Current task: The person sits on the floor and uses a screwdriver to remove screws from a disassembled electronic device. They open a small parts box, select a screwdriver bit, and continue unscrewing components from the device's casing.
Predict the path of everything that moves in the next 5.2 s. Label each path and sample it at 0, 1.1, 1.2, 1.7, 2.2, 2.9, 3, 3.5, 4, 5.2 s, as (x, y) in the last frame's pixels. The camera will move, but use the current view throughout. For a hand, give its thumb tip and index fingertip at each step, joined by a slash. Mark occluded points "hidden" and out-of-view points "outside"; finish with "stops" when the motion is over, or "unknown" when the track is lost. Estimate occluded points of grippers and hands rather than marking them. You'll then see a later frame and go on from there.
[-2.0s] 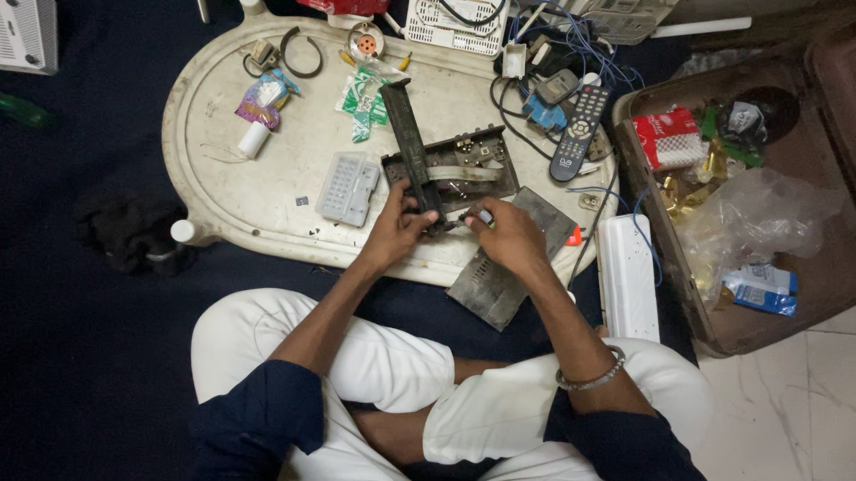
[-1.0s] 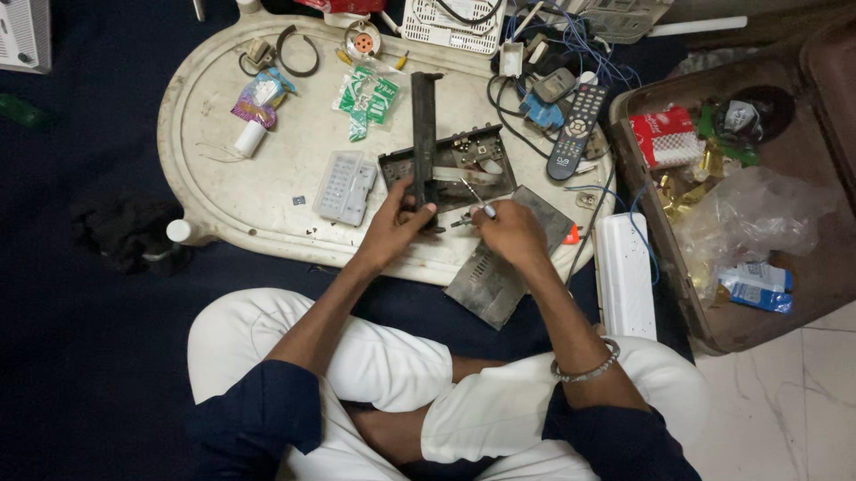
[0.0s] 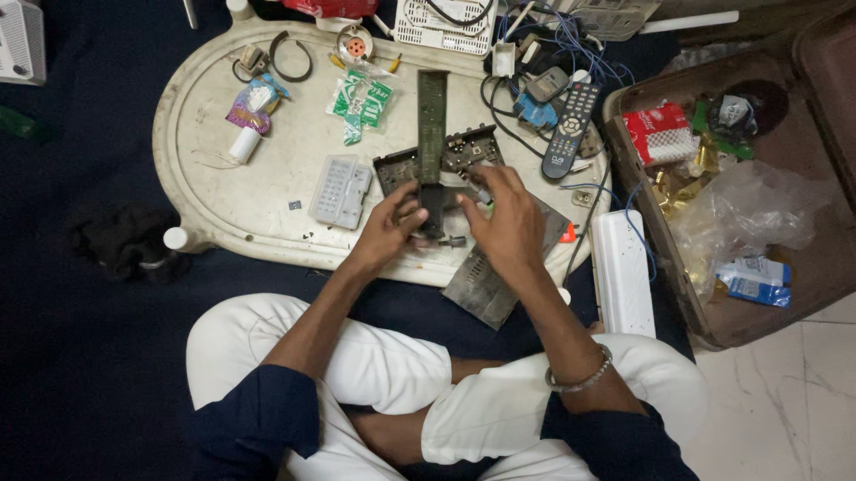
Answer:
long black front panel with green circuit board: (431, 154) (432, 173) (434, 171) (435, 173) (441, 177) (441, 181) (441, 181) (440, 173) (439, 177) (433, 177)
small green-handled screwdriver: (481, 198) (473, 215) (478, 226) (475, 225) (474, 228) (467, 230) (457, 227) (473, 224) (463, 224) (462, 229)
right hand: (460, 198)/(472, 170) (470, 222)/(472, 196) (464, 231)/(462, 211) (463, 227)/(457, 207) (465, 230)/(460, 212) (462, 234)/(457, 217) (461, 237)/(454, 220) (467, 226)/(466, 214) (459, 228)/(452, 216) (452, 220)/(474, 244)

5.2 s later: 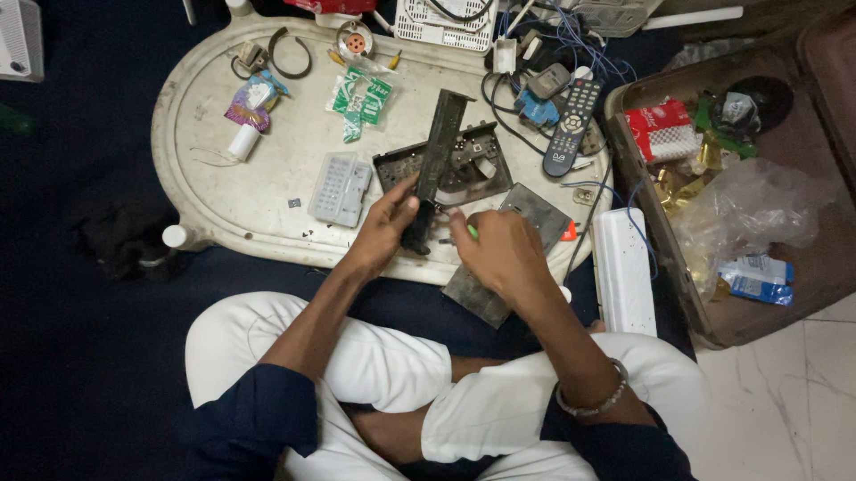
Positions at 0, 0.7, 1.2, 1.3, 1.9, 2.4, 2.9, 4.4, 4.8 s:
small green-handled screwdriver: (463, 224) (452, 210) (459, 216) (458, 215) (456, 214) (466, 211) (467, 210) (465, 211) (479, 209)
right hand: (452, 216)/(474, 240) (466, 223)/(464, 214) (455, 220)/(471, 226) (456, 225)/(470, 225) (460, 224)/(469, 217) (463, 218)/(474, 214) (463, 211)/(478, 213) (461, 220)/(478, 199) (485, 219)/(486, 201)

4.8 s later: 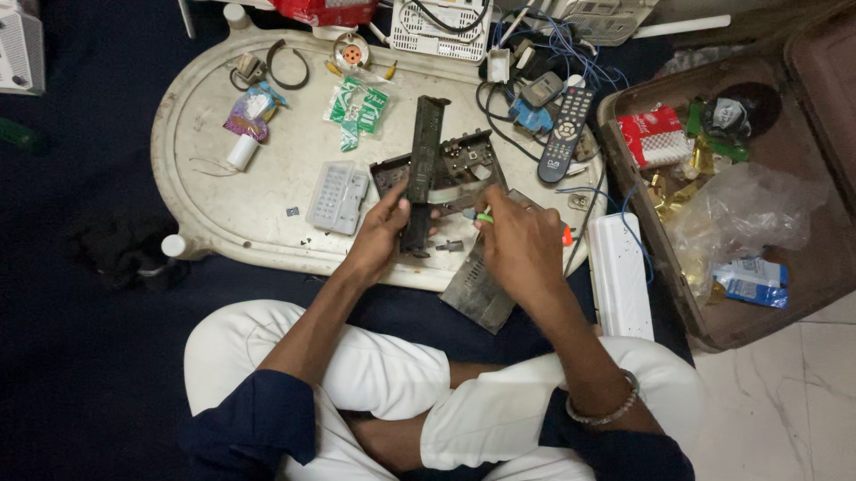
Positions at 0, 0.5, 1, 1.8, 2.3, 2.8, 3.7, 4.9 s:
long black front panel with green circuit board: (423, 175) (419, 175) (438, 189) (442, 191) (422, 179) (418, 173) (428, 186) (430, 188)
small green-handled screwdriver: (475, 215) (468, 211) (461, 205) (447, 218) (469, 222) (470, 215) stops
left hand: (407, 200)/(419, 179) (407, 199)/(421, 181) (424, 216)/(432, 193) (428, 218)/(434, 194) (410, 204)/(418, 183) (399, 197)/(408, 177) (401, 201)/(420, 186) (410, 197)/(425, 188)
right hand: (481, 225)/(482, 208) (481, 226)/(477, 210) (442, 222)/(454, 209) (450, 227)/(453, 212) (460, 231)/(472, 223) (463, 224)/(474, 218) (464, 215)/(462, 193) (461, 218)/(458, 197)

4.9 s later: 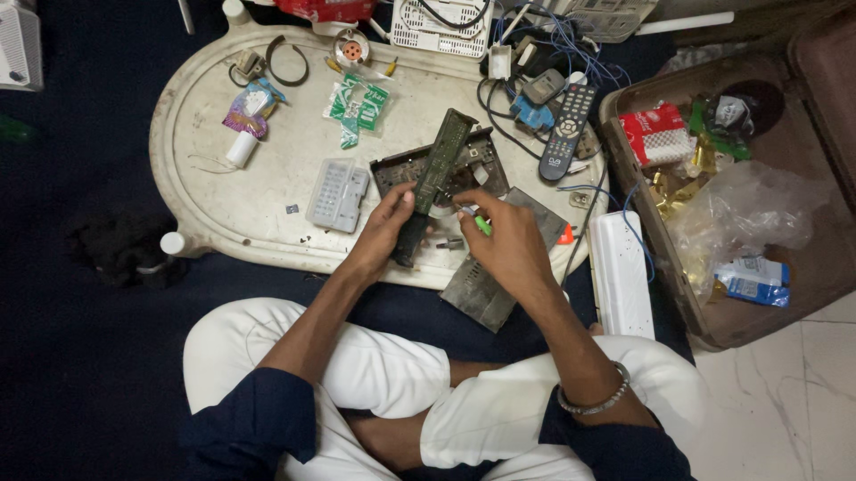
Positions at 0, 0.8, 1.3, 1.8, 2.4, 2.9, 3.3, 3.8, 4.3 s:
left hand: (409, 196)/(424, 187) (413, 198)/(425, 188) (421, 205)/(425, 181) (425, 212)/(428, 183) (422, 210)/(427, 184) stops
right hand: (460, 217)/(457, 196) (462, 216)/(458, 197) (466, 216)/(461, 204) (462, 221)/(464, 205) (463, 234)/(458, 210) (465, 222)/(458, 202) (458, 219)/(452, 200) (462, 223)/(458, 201) (468, 233)/(447, 204)

